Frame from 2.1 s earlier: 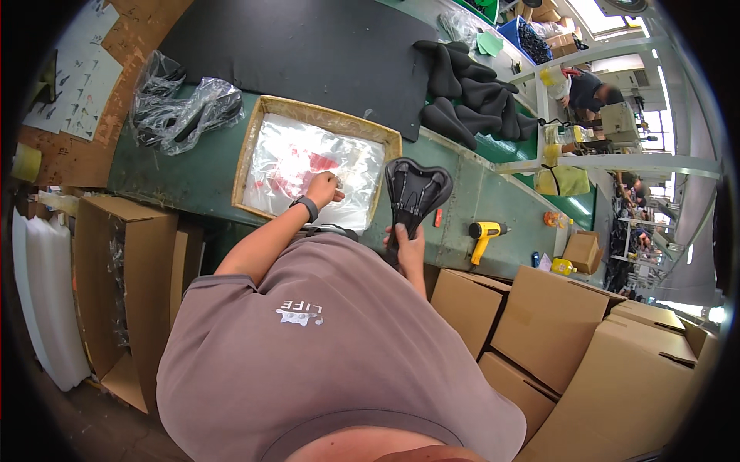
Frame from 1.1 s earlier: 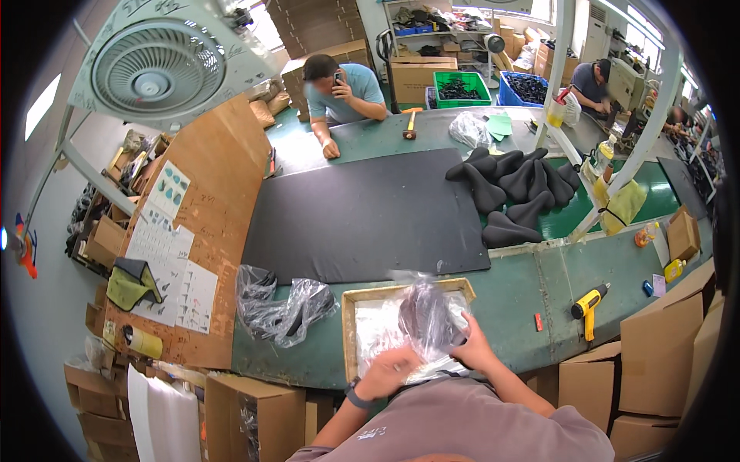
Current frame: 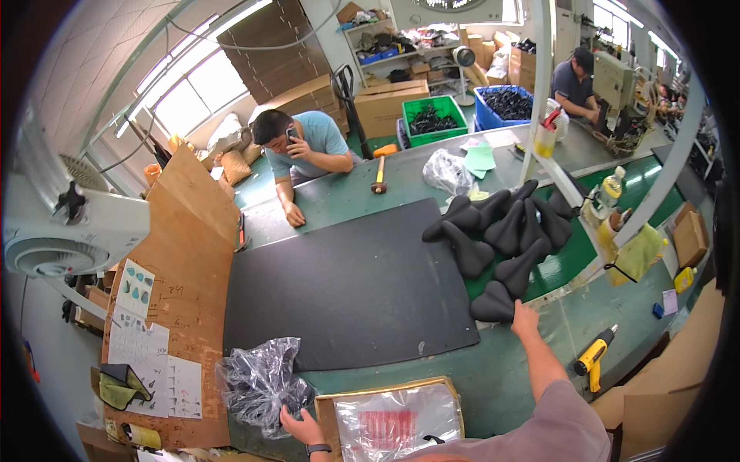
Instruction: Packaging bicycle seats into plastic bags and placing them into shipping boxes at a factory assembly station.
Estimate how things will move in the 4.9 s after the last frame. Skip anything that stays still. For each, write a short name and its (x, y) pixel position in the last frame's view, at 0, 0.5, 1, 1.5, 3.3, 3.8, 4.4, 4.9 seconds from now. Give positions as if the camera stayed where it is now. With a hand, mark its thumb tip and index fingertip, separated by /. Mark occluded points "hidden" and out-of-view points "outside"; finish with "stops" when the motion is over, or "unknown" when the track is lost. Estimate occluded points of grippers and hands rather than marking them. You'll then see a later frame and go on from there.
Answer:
black bicycle seat: (495, 305) (460, 422) outside outside (485, 437) (486, 429) (480, 407) (478, 405)
left hand: (302, 410)/(285, 407) (410, 444)/(394, 434) (389, 433)/(386, 423) outside outside/(465, 445) (491, 454)/(476, 435) (489, 432)/(479, 422) (488, 430)/(476, 420)
right hand: (517, 318)/(520, 304) (483, 444)/(443, 452) outside outside (474, 411)/(482, 405) (491, 389)/(493, 391) (598, 206)/(598, 192) (613, 175)/(611, 171)

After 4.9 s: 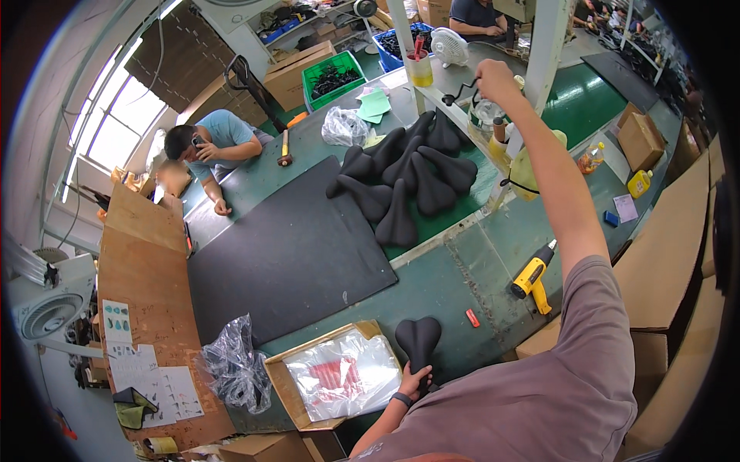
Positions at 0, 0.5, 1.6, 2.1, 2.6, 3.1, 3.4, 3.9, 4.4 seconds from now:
black wire seat rail with coil springs: (465, 92) (465, 85) (418, 295) (418, 291) (432, 304) (443, 284) (437, 346) (429, 356) (422, 340)
left hand: (431, 366)/(421, 357) (429, 365)/(421, 358) (429, 366)/(419, 356) (426, 362)/(423, 361) (426, 375)/(422, 373) (434, 375)/(432, 375) (449, 375)/(445, 373) (456, 370)/(452, 369) (455, 370)/(451, 371)
right hand: (482, 82)/(479, 78) (479, 77)/(481, 74) (437, 283)/(437, 284) (442, 289)/(435, 274) (431, 306)/(439, 304) (437, 300)/(455, 278) (424, 346)/(439, 328) (418, 358)/(433, 345) (412, 342)/(429, 337)

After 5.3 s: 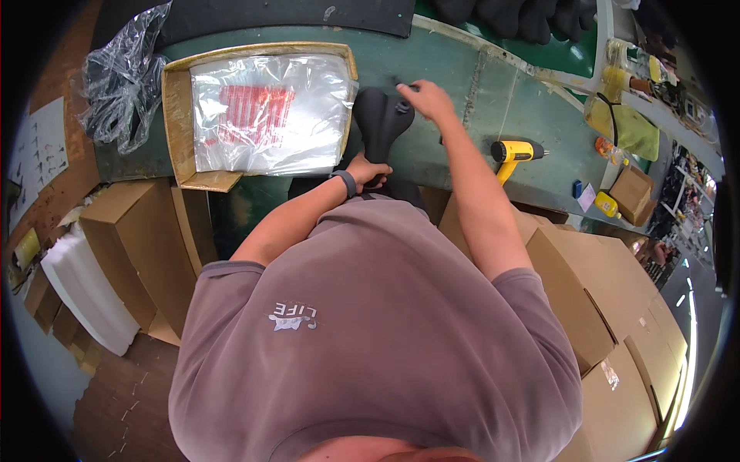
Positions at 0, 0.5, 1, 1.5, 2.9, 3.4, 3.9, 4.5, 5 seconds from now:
black bicycle seat: (380, 121) (381, 116) (408, 153) (406, 157) (215, 7) (168, 38) (168, 38) (168, 38) hidden
clear plastic bag: (269, 115) (269, 115) (268, 108) (264, 107) outside (174, 25) (174, 25) (174, 25) hidden
black wire seat rail with coil springs: (408, 97) (449, 74) stops
black bicycle seat: outside outside outside outside outside (465, 2) (420, 77) (406, 139) (380, 198)
clear plastic bag: hidden hidden hidden hidden (208, 93) (214, 59) (239, 109) (252, 108) (235, 132)
left hand: (391, 172)/(383, 166) (369, 155)/(364, 163) (321, 122)/(315, 121) (313, 117)/(316, 118) (171, 48)/(190, 39) (216, 74)/(216, 50) (251, 115)/(251, 102) (291, 130)/(286, 117) (240, 136)/(251, 138)
right hand: (398, 93)/(413, 99) (371, 150)/(413, 124) (404, 174)/(399, 173) (378, 193)/(379, 181) (242, 163)/(245, 143) (459, 7)/(477, 27) (422, 82)/(424, 86) (370, 154)/(416, 153) (395, 232)/(379, 206)

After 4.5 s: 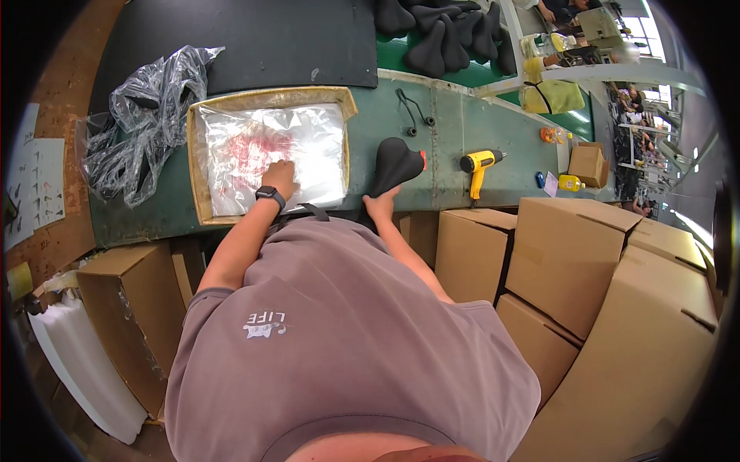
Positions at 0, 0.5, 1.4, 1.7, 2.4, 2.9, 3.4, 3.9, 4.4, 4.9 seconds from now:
black bicycle seat: (393, 166) (403, 181) (302, 154) (324, 127) (143, 123) outside hidden hidden hidden hidden
clear plastic bag: (264, 156) (261, 166) (232, 188) (302, 126) (131, 127) outside hidden hidden hidden hidden
black bicycle seat: (425, 52) (425, 52) (425, 52) (425, 52) (397, 47) (404, 52) (369, 178) (370, 162) (388, 168) (358, 170)
left hand: (298, 176)/(291, 165) (264, 172)/(272, 176) (220, 192)/(228, 193) (307, 220)/(308, 223) (168, 136)/(164, 134) (358, 10)/outside (510, 172)/(541, 154) (361, 365)/(392, 366) (279, 204)/(278, 187) (392, 176)/(397, 154)
right hand: (364, 191)/(401, 181) (416, 221)/(396, 207) (328, 215)/(314, 174) (329, 177)/(347, 134) (400, 31)/(424, 28) (401, 34)/(418, 31) (377, 205)/(386, 209) (373, 193)/(393, 176) (373, 186)/(380, 196) (393, 195)/(343, 208)

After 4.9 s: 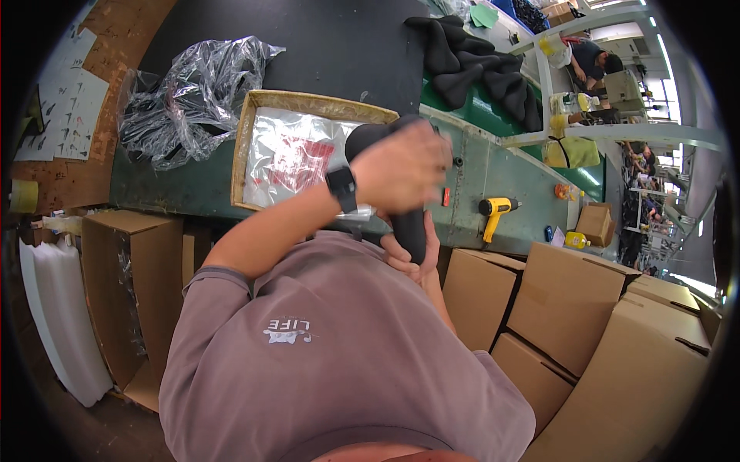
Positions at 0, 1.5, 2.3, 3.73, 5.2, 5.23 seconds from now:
black wire seat rail with coil springs: (453, 157) (453, 157) (437, 148) (425, 166) hidden hidden
black bicycle seat: (399, 185) (498, 177) (408, 192) (401, 194) (466, 175) (462, 174)
left hand: (433, 193)/(440, 174) (456, 202)/(472, 196) (415, 219)/(405, 219) (412, 217)/(399, 215) (401, 132)/(395, 114) (405, 131)/(401, 108)
right hand: (430, 211)/(383, 213) (484, 228)/(465, 203) (438, 151)/(448, 145) (425, 158)/(429, 170) (443, 227)/(436, 196) (442, 232)/(433, 198)

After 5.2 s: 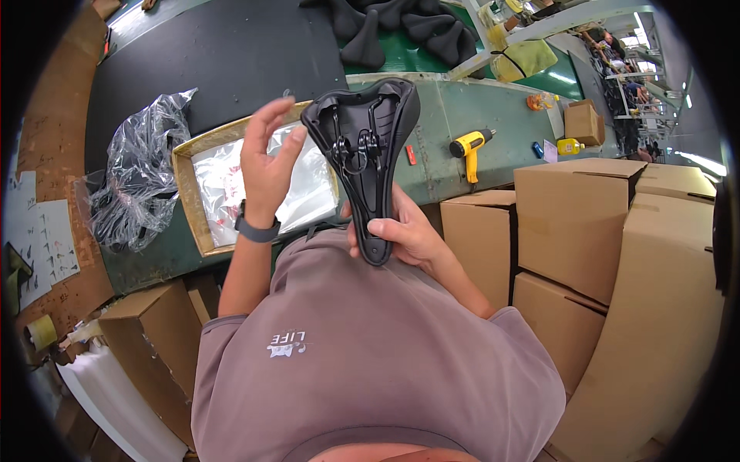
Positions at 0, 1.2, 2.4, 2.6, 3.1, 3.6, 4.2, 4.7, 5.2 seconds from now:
black bicycle seat: (363, 150) (308, 243) (308, 232) (305, 229) (279, 236) (305, 210) (400, 190) (323, 160) (278, 174)
clear plastic bag: (245, 191) (245, 191) (245, 191) (245, 191) hidden hidden (265, 184) (263, 182) (253, 181)
left hand: (299, 128)/(288, 106) (240, 228)/(227, 179) (240, 188)/(248, 163) (244, 185)/(254, 164) (253, 194)/(248, 151) (275, 146)/(292, 124) (309, 173)/(303, 174) (278, 179)/(283, 180) (213, 235)/(220, 234)
right hand: (370, 219)/(358, 182) (410, 222)/(339, 230) (384, 165)/(326, 205) (383, 165)/(324, 204) (372, 241)/(332, 206) (371, 258)/(339, 219) (408, 207)/(394, 209) (330, 195)/(338, 169) (304, 180)/(295, 194)

